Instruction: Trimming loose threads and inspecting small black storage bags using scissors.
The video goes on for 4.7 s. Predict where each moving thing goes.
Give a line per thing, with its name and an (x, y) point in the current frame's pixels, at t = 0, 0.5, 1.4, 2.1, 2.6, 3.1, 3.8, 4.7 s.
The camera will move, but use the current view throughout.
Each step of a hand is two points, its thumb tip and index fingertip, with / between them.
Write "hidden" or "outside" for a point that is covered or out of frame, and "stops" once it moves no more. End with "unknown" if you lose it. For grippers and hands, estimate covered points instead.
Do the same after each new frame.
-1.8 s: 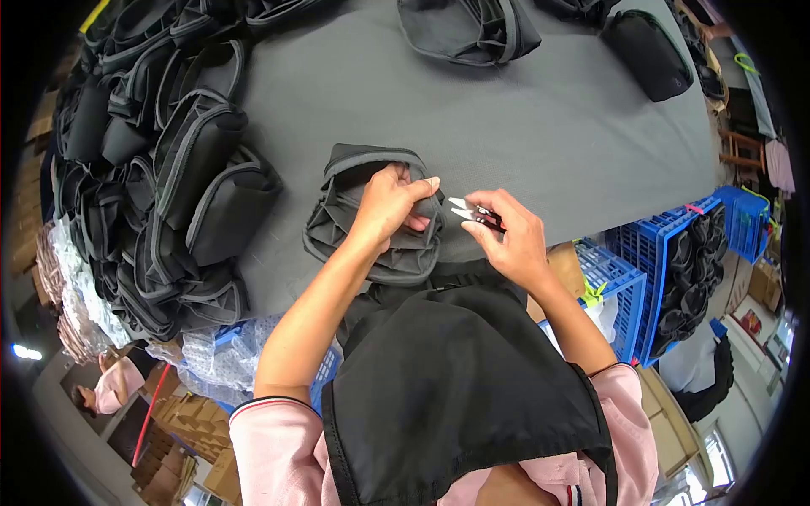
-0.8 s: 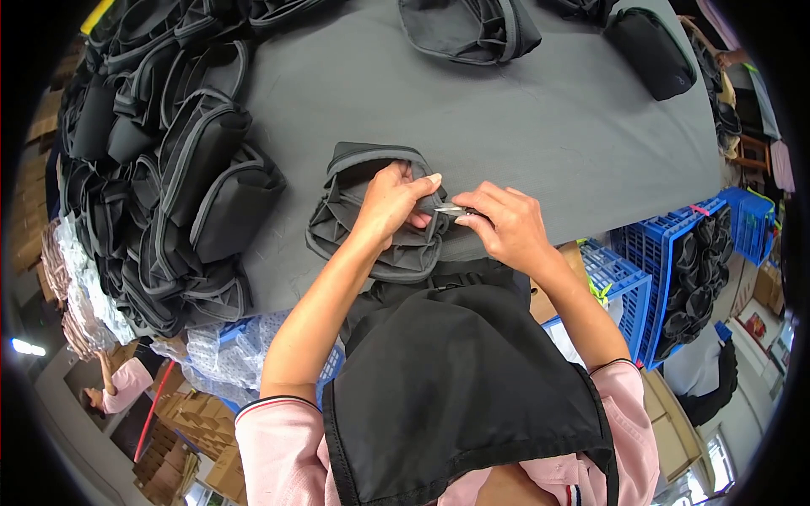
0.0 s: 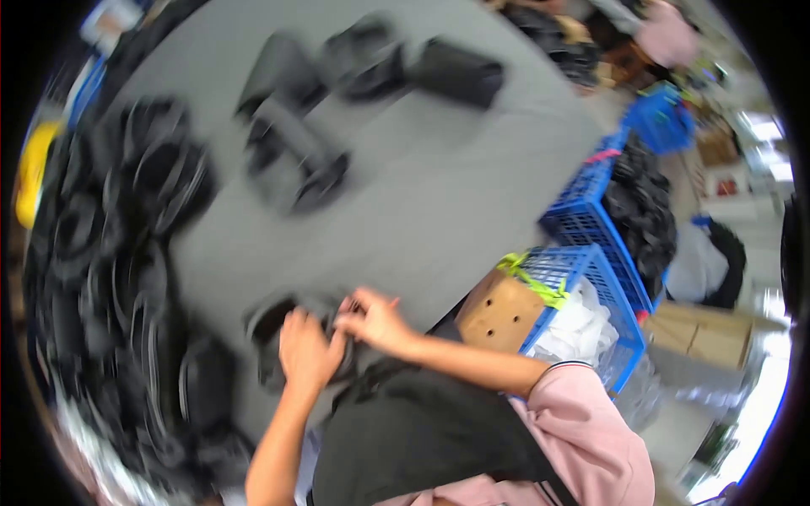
thread snips with orange cord: (354, 307) (336, 302) (343, 292) (342, 300) (337, 303) (338, 302) (342, 308) (346, 302)
left hand: (342, 330)/(318, 326) (324, 320)/(316, 317) (326, 298)/(308, 310) (319, 302)/(318, 303) (318, 304)/(314, 305) (321, 299)/(312, 308) (322, 303)/(319, 306) (327, 309)/(319, 316)
right hand: (339, 321)/(347, 311) (337, 316)/(336, 308) (339, 301)/(339, 291) (337, 308)/(338, 300) (337, 306)/(338, 301) (335, 309)/(332, 301) (337, 314)/(335, 305) (337, 310)/(342, 304)

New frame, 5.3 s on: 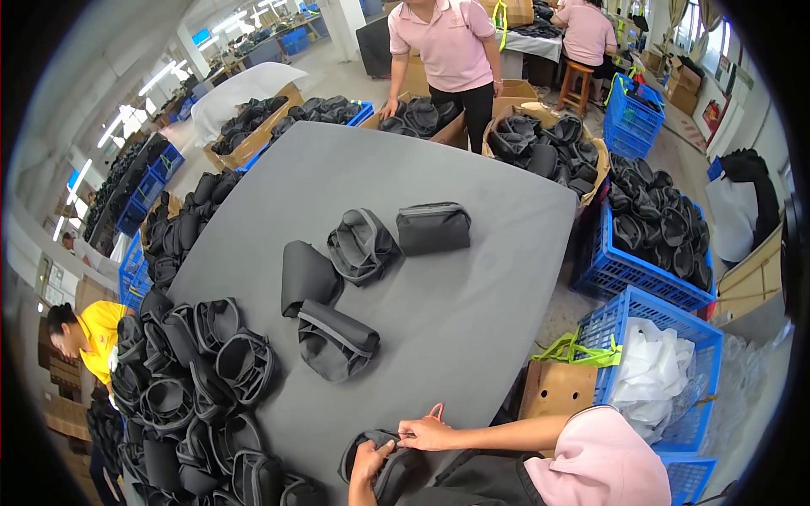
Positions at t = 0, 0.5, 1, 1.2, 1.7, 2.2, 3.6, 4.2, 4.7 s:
thread snips with orange cord: (405, 435) (412, 434) (409, 436) (411, 436) (426, 429) (414, 433) (424, 441) (419, 438) (420, 420)
left hand: (393, 441)/(387, 451) (390, 442)/(388, 445) (395, 440)/(387, 455) (395, 438)/(389, 451) (396, 439)/(393, 449) (397, 438)/(393, 449) (389, 458)/(386, 450) (396, 452)/(393, 446) (402, 443)/(395, 449)
right hand: (399, 444)/(405, 436) (404, 438)/(409, 434) (406, 442)/(407, 437) (409, 440)/(409, 440) (425, 434)/(417, 425) (425, 434)/(411, 429) (422, 448)/(420, 441) (417, 445)/(416, 441) (415, 431)/(416, 429)

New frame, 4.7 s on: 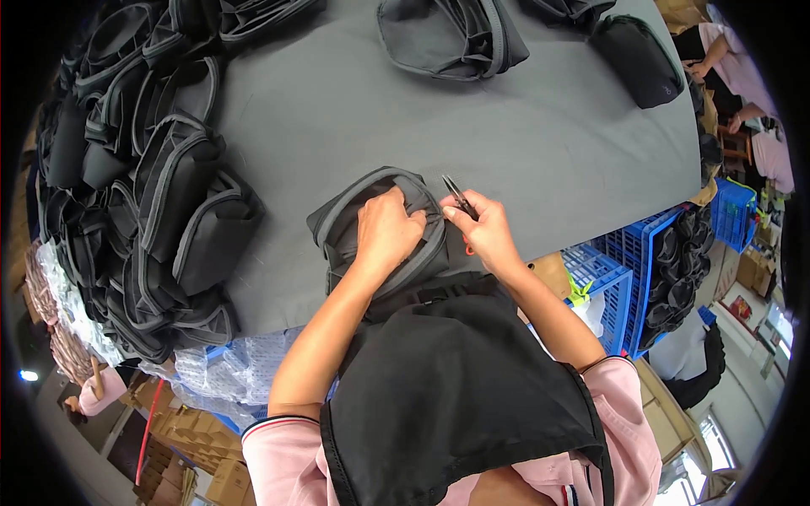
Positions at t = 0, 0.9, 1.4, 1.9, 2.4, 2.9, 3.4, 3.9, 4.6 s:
black storage bag with grey zipper trim: (378, 230) (346, 220) (338, 210) (351, 219) (351, 210) (333, 180) (153, 74) (38, 184) (65, 172)
thread snips with orange cord: (462, 201) (450, 201) (421, 186) (431, 182) (443, 190) (514, 197) (617, 146) (576, 60) outside
black zippered pouch: (637, 61) (637, 61) (637, 61) (637, 61) (637, 61) (637, 61) (637, 61) (603, 47) (554, 49)
left hand: (417, 213)/(399, 214) (422, 220)/(392, 209) (419, 236)/(388, 217) (441, 244)/(404, 216) (432, 232)/(417, 218) (386, 223)/(379, 176) unknown
right hand: (446, 211)/(445, 207) (434, 206)/(433, 196) (409, 203)/(415, 188) (417, 210)/(422, 188) (438, 205)/(435, 187) (498, 203)/(495, 201) (617, 137)/(613, 129) (574, 63)/(573, 46) outside

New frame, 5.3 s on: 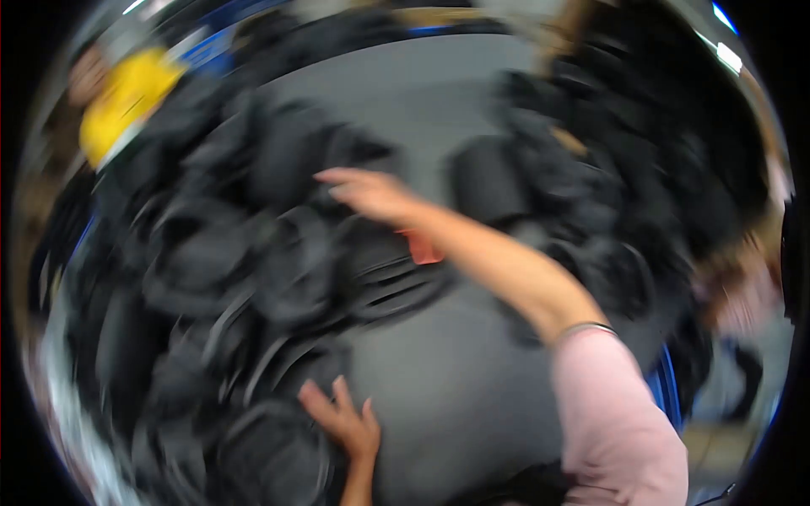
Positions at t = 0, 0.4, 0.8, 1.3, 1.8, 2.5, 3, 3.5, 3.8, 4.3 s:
thread snips with orange cord: (348, 187) (342, 202) (350, 229) (333, 282) (303, 293) (303, 311) (280, 461) (505, 470) (552, 439) (612, 425)
black storage bag with dividers: (392, 268) (392, 268) (392, 268) (403, 328) (374, 332) (341, 353) (291, 294) stops
left hand: (372, 401)/(342, 377) (439, 497)/(414, 496) outside outside outside outside outside outside outside (490, 314)/(453, 271)
right hand: (345, 189)/(331, 171) (338, 192)/(324, 182) (345, 222)/(333, 202) (341, 277)/(328, 251) (309, 291)/(306, 265) (296, 313)/(298, 286) (274, 436)/(269, 417) (448, 442)/(441, 426) (502, 428)/(496, 416) (543, 419)/(538, 409)

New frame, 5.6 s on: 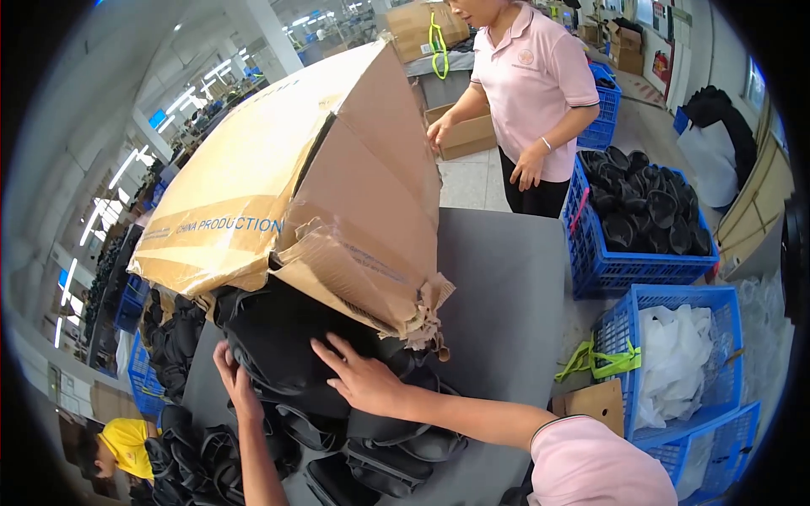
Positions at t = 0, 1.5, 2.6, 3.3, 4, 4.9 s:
black storage bag with grey rim: hidden hidden (226, 488) (226, 488) (229, 493) outside
left hand: (244, 363)/(230, 341) (242, 420)/(230, 406) (284, 457)/(254, 434) (294, 480)/(271, 460) (236, 480)/(215, 464) outside
right hand: (334, 382)/(317, 337) (299, 237)/(292, 196) (315, 365)/(302, 343) (273, 263)/(272, 234) (301, 246)/(294, 239) (205, 435)/(195, 429)

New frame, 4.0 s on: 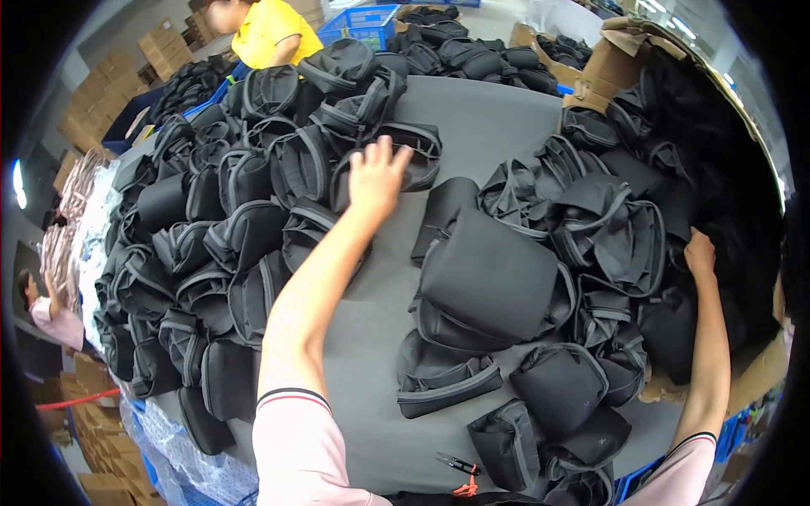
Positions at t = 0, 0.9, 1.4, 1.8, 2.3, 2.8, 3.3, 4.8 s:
black storage bag with dividers: (319, 238) (319, 238) (319, 238) (305, 228) (293, 202) (280, 207) hidden hidden
black storage bag with grey rim: (410, 154) (410, 154) (389, 159) (350, 163) (312, 154) (309, 154) hidden hidden
black storage bag with grey rim: (361, 181) (204, 135) (205, 142) (205, 142) hidden hidden hidden hidden
open black storage bag: hidden hidden hidden hidden hidden (581, 486) (581, 486) (616, 432)
left hand: (388, 186)/(403, 151) (181, 135)/(164, 137) (328, 244)/(342, 221) (294, 206)/(296, 202) (278, 176)/(278, 173) (311, 234)/(325, 201) (344, 281)/(347, 253) (308, 305)/(302, 304)
right hand: (694, 242)/(692, 227) (433, 127)/(426, 108) (409, 133)/(411, 124) (372, 142)/(373, 142) (344, 157)/(350, 126) (326, 259)/(337, 241) (301, 275)/(301, 249) (612, 437)/(640, 435)

